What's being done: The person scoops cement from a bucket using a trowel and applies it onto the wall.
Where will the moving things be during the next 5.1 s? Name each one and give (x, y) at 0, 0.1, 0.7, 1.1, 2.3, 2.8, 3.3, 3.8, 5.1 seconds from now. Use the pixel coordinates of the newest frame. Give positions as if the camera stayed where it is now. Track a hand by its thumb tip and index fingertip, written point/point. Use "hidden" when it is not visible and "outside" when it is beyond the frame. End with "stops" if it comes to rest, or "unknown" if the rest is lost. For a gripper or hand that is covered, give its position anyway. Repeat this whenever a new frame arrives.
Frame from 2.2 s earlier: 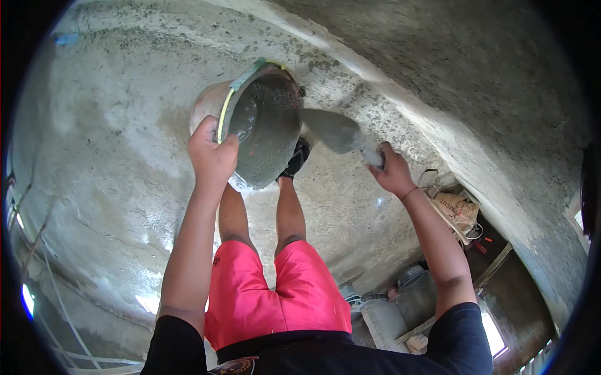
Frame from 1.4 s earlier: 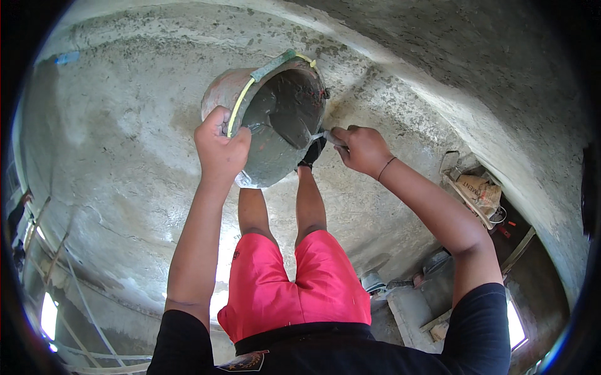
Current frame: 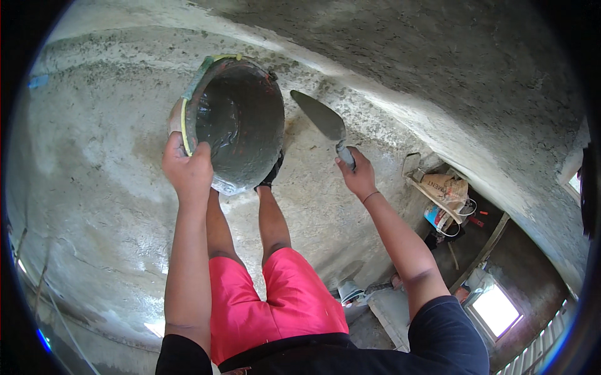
cement bucket with yellow handle: (232, 122) (233, 124) (226, 142) (223, 143) (213, 156) (223, 149) (217, 151) (206, 158) (297, 257)
pointed metal trowel: (327, 125) (339, 116) (364, 82) (361, 80) (358, 81) (365, 72) (368, 69) (364, 79) (294, 163)
left hand: (202, 144)/(198, 145) (203, 144)/(199, 145) (200, 164)/(196, 165) (201, 164)/(197, 166) (189, 176)/(185, 179) (197, 173)/(192, 176) (194, 173)/(189, 176) (189, 178)/(183, 181) (130, 262)/(118, 287)
right hand: (338, 160)/(345, 151) (347, 151)/(354, 145) (369, 109)/(378, 113) (366, 108)/(378, 110) (364, 104)/(377, 107) (364, 97)/(378, 101) (368, 93)/(381, 98) (368, 108)/(379, 109) (364, 186)/(365, 166)

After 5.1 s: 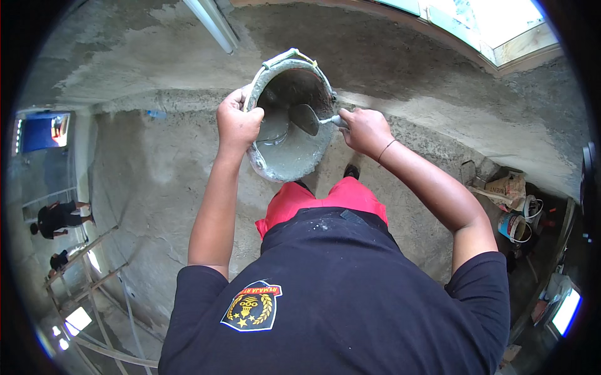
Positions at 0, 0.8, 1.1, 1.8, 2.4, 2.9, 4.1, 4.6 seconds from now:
cement bucket with yellow handle: (290, 117) (293, 108) (294, 109) (293, 108) (293, 110) (292, 114) (296, 128) (296, 141)
pointed metal trowel: (312, 120) (320, 131) (321, 130) (322, 127) (327, 128) (340, 134) (361, 105) (369, 95)
left hand: (258, 109)/(257, 105) (255, 102)/(252, 100) (257, 100)/(253, 100) (256, 100)/(252, 99) (257, 105)/(252, 106) (267, 116)/(263, 117) (287, 137)/(286, 138) (287, 151)/(285, 153)
right hand: (349, 129)/(347, 121) (355, 150)/(360, 141) (359, 152)/(362, 141) (359, 150)/(362, 139) (356, 159)/(363, 147) (367, 161)/(374, 154) (375, 123)/(383, 120) (377, 110)/(387, 110)

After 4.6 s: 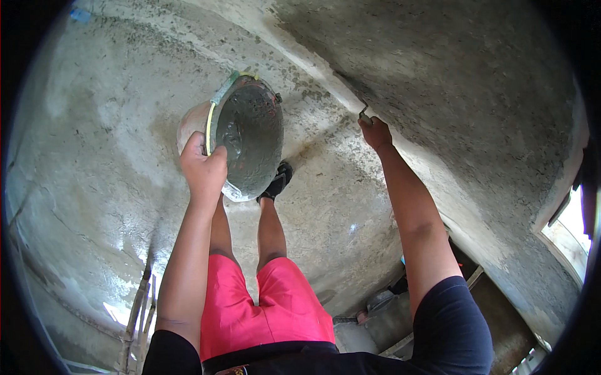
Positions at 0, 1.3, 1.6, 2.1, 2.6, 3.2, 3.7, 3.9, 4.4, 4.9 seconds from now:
pointed metal trowel: (357, 96) (366, 90) (369, 98) (374, 91) (373, 94) (369, 87) (363, 86) (371, 86) (372, 90) (355, 87)
left hand: (217, 148)/(213, 151) (222, 151)/(219, 151) (224, 150)/(220, 151) (224, 149)/(222, 148) (228, 150)/(225, 149) (229, 146)/(226, 146) (229, 147)/(225, 147) (229, 147)/(225, 148) (228, 147)/(223, 149) (223, 147)/(219, 149)
right hand: (358, 120)/(367, 124) (363, 109)/(371, 121) (369, 117)/(376, 126) (369, 112)/(378, 122) (366, 109)/(373, 121) (364, 100)/(371, 115) (367, 103)/(372, 115) (368, 102)/(374, 114) (371, 105)/(377, 119) (361, 104)/(369, 118)

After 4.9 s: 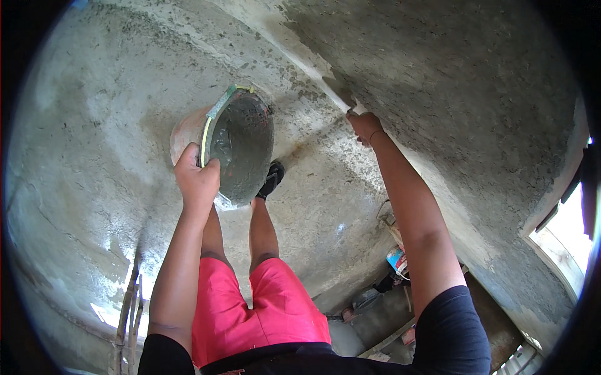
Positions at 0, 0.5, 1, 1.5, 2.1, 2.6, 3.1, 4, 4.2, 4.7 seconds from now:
cement bucket with yellow handle: (228, 145) (235, 145) (237, 146) (227, 141) (226, 127) (239, 133) (248, 128) (249, 119) (247, 117) (234, 118)
pointed metal trowel: (346, 97) (372, 102) (376, 109) (314, 145) (251, 130) (244, 153) (270, 150) (296, 156) (315, 148) (349, 100)
left hand: (214, 160)/(210, 161) (219, 160)/(215, 161) (217, 160)/(212, 162) (205, 151)/(198, 151) (192, 132)/(185, 131) (198, 135)/(194, 133) (209, 130)/(203, 129) (217, 127)/(211, 128) (216, 126)/(214, 120) (205, 131)/(199, 130)
right hand: (351, 115)/(358, 129) (368, 117)/(372, 129) (369, 122)/(374, 135) (328, 191)/(337, 181) (287, 157)/(294, 146) (281, 180)/(287, 167) (294, 190)/(303, 179) (308, 199)/(319, 188) (323, 189)/(333, 178) (345, 133)/(356, 133)

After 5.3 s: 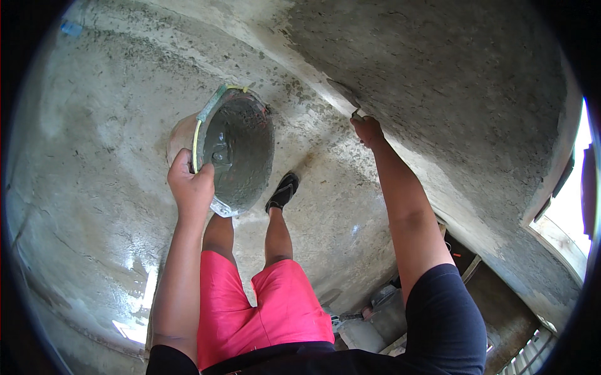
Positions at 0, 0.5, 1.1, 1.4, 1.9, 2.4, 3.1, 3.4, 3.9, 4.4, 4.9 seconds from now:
cement bucket with yellow handle: (227, 148) (221, 149) (226, 149) (232, 148) (225, 151) (227, 152) (229, 151) (230, 150) (223, 151) (214, 149) (217, 151)
pointed metal trowel: (349, 97) (341, 99) (347, 97) (359, 109) (351, 114) (355, 109) (352, 96) (357, 112) (345, 105) (347, 95) (356, 107)
right hand: (349, 121)/(356, 127) (347, 125)/(353, 132) (352, 122)/(359, 130) (348, 133)/(355, 138) (348, 136)/(355, 142) (349, 131)/(357, 135) (351, 118)/(359, 126) (352, 131)/(361, 139) (348, 123)/(356, 133) (351, 121)/(359, 130) (357, 119)/(360, 133)

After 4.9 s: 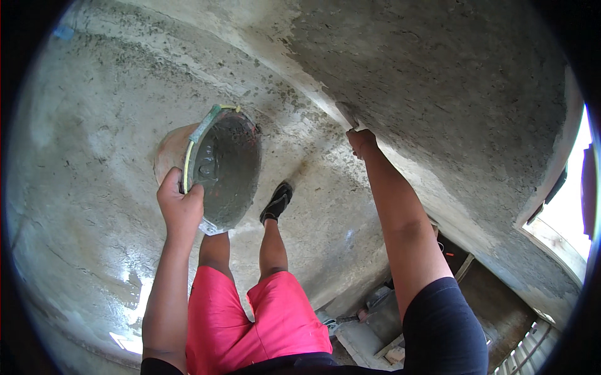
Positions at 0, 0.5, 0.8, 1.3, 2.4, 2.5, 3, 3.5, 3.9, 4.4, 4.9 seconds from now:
cement bucket with yellow handle: (214, 168) (218, 175) (225, 172) (225, 173) (374, 322) (399, 338) outside (389, 368) (381, 361) (375, 347) (372, 332)
pointed metal trowel: (348, 116) (334, 111) (343, 109) (354, 127) (348, 256) (350, 259) (342, 299) (307, 314) (335, 281) (328, 270) (327, 263)
left hand: (195, 186)/(190, 187) (200, 192)/(195, 194) (205, 189)/(200, 191) (206, 188)/(200, 191) (341, 370)/(379, 344) outside/(436, 353) outside outside outside outside (331, 374)/outside
right hand: (349, 128)/(352, 142) (340, 126)/(344, 140) (342, 127)/(349, 137) (350, 144)/(355, 155) (379, 268)/(395, 253) (383, 271)/(397, 255) (379, 294)/(389, 281) (350, 309)/(360, 291) (352, 303)/(362, 277) (348, 293)/(354, 272) (344, 286)/(349, 267)

